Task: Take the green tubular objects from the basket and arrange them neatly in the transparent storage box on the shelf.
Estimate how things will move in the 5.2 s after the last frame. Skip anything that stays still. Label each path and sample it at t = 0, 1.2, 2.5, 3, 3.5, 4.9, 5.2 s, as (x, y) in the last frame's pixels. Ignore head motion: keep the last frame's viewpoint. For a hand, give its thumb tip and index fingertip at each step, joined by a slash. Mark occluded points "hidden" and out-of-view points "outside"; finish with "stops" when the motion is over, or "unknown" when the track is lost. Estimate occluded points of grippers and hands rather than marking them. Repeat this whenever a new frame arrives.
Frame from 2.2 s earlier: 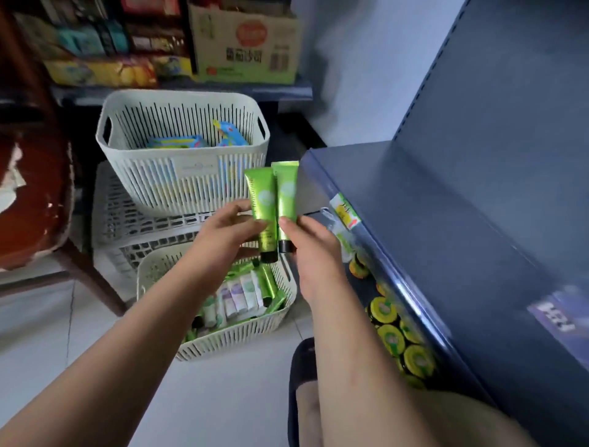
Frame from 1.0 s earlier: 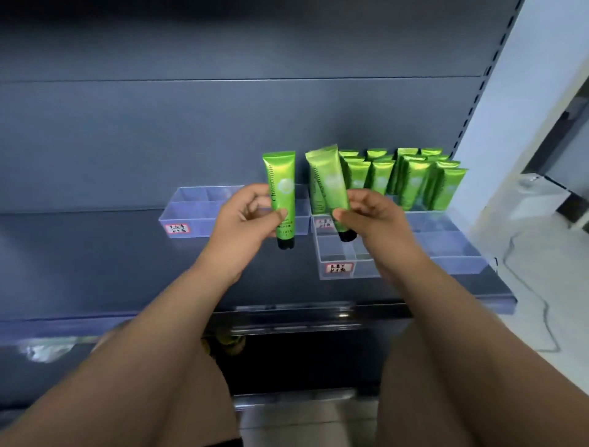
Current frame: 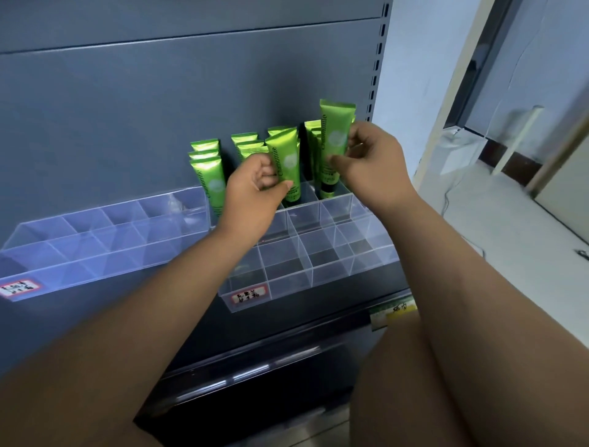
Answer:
green tube with black cap: (286, 164) (294, 181) (293, 182) (292, 181) (293, 183) (291, 170) (298, 160)
green tube with black cap: (333, 146) (331, 173) (337, 172) (338, 170) hidden hidden (334, 167)
left hand: (287, 187)/(276, 176) (291, 198)/(280, 194) (289, 201)/(276, 198) (288, 201)/(275, 197) (288, 200)/(281, 189) (276, 172)/(269, 165) (207, 188)/(162, 163)
right hand: (331, 162)/(339, 151) (349, 145)/(335, 141) (366, 148)/(336, 133) (375, 145)/(344, 117) (305, 157)/(292, 153) (300, 164)/(294, 151) (243, 188)/(253, 154)

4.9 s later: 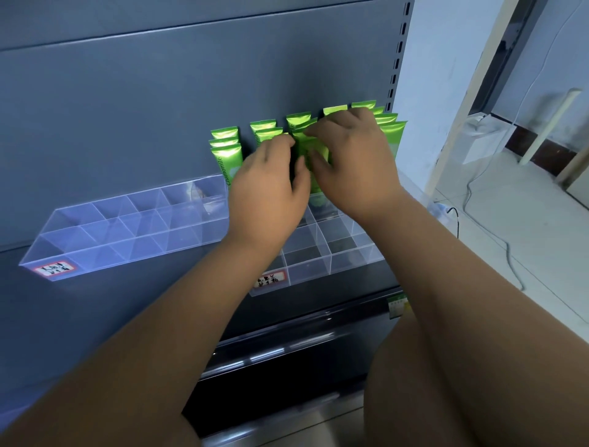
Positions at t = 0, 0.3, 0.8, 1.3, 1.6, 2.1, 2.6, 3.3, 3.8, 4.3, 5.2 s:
green tube with black cap: hidden hidden hidden hidden outside outside outside outside outside outside (106, 206)
green tube with black cap: hidden hidden hidden hidden hidden hidden hidden outside outside outside (146, 155)
left hand: (296, 159)/(289, 153) (229, 175)/(186, 151) outside unknown
right hand: (320, 151)/(314, 139) (264, 175)/(274, 141) outside outside outside outside outside outside outside outside (166, 239)/(157, 204)

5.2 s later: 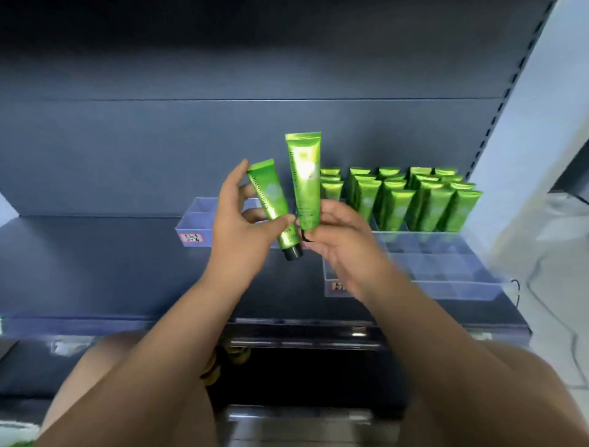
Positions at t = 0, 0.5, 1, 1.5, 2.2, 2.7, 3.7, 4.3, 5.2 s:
green tube with black cap: (274, 206) (340, 199) (328, 193) (334, 203) (331, 210) (331, 210) (330, 209) (332, 209) (335, 208)
green tube with black cap: (306, 182) (365, 176) (363, 188) (363, 194) (362, 209) (359, 210) (356, 213) (369, 212) (368, 210)
left hand: (290, 221)/(248, 165) (346, 204)/(336, 177) (331, 197)/(319, 181) (337, 204)/(324, 194) (333, 210)/(328, 197) (333, 209)/(327, 197) (328, 205)/(326, 194) (327, 205)/(323, 197) (327, 206)/(325, 200)
right hand: (303, 235)/(301, 212) (360, 171)/(360, 189) (357, 190)/(368, 189) (365, 187)/(373, 174) (373, 196)/(367, 183) (379, 198)/(369, 190) (368, 193)/(358, 194) (384, 190)/(367, 185) (375, 189)/(365, 187)

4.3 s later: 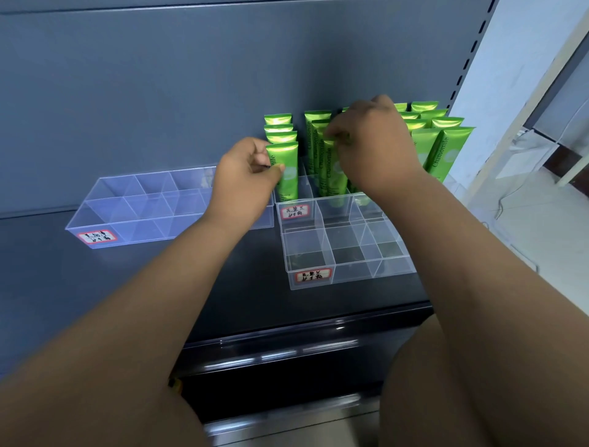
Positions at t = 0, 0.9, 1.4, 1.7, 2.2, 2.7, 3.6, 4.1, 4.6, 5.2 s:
left hand: (280, 167)/(270, 155) (279, 168)/(275, 160) (273, 168)/(273, 163) (270, 170)/(269, 165) (270, 171)/(268, 164) (269, 166)/(261, 162) outside outside outside outside
right hand: (352, 137)/(329, 132) (340, 137)/(327, 135) (340, 137)/(326, 137) (339, 135)/(324, 135) (339, 139)/(323, 137) (326, 138)/(321, 125) unknown

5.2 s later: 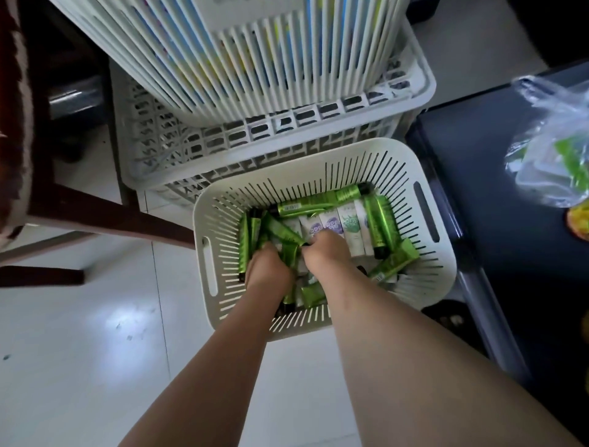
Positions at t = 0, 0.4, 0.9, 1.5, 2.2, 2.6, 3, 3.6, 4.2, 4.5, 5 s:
green tube with black cap: (289, 258) (274, 260) (283, 247) (315, 250) (369, 225) outside hidden hidden hidden hidden hidden
green tube with black cap: (283, 230) (284, 234) (299, 237) (338, 227) (397, 192) outside hidden hidden hidden hidden hidden
left hand: (291, 273)/(276, 261) (280, 246)/(273, 247) (280, 228)/(274, 237) (315, 220)/(316, 222) (356, 189)/(357, 191) outside unknown
right hand: (308, 249)/(312, 249) (305, 254)/(307, 248) (310, 244)/(309, 243) (355, 241)/(339, 228) (382, 223)/(387, 186) (577, 204)/(579, 167) unknown

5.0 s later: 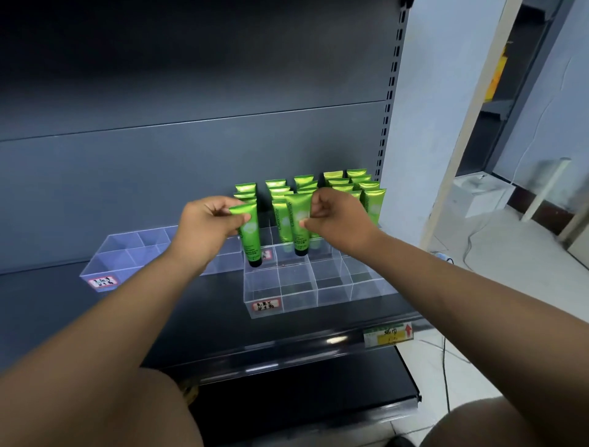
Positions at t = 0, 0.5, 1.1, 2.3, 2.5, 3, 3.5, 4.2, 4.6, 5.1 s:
green tube with black cap: (300, 222) (287, 236) (280, 238) (283, 238) (280, 237) (280, 237) hidden hidden hidden hidden
left hand: (246, 217)/(245, 206) (247, 231)/(245, 217) (250, 246)/(243, 243) (248, 248)/(245, 238) (236, 242)/(228, 233) (23, 353)/outside unknown
right hand: (302, 222)/(316, 215) (292, 235)/(306, 231) (289, 238)/(302, 235) (296, 243)/(298, 225) (290, 246)/(299, 238) (108, 333)/(123, 296) outside outside outside outside

